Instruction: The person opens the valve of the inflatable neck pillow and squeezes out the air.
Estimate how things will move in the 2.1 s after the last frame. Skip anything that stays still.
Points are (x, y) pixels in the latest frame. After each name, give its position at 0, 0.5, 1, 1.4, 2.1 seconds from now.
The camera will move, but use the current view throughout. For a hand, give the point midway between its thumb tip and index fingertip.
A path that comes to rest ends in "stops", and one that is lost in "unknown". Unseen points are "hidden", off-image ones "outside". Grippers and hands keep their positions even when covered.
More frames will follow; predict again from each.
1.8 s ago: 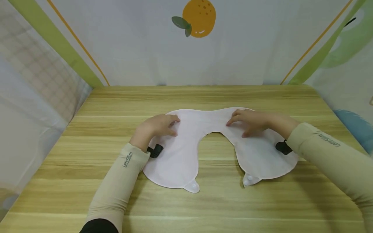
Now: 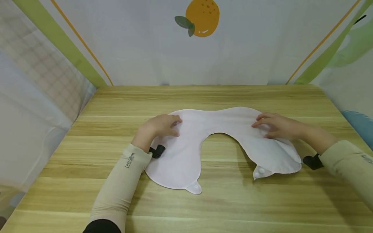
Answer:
left hand: (177, 128) (177, 128) (177, 128) (177, 128) (196, 121)
right hand: (256, 132) (260, 134) (265, 135) (272, 138) (246, 122)

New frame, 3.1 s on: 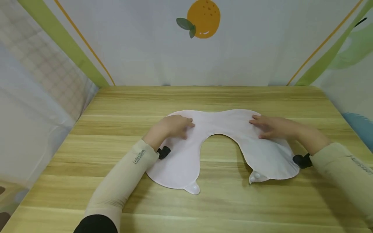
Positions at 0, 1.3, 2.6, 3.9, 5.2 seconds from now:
pale pink inflatable neck pillow: (219, 124) (219, 125) (219, 126) (217, 117) (216, 115)
left hand: (188, 131) (187, 162) (167, 156) (169, 142) (165, 141)
right hand: (251, 130) (243, 164) (246, 161) (245, 149) (256, 141)

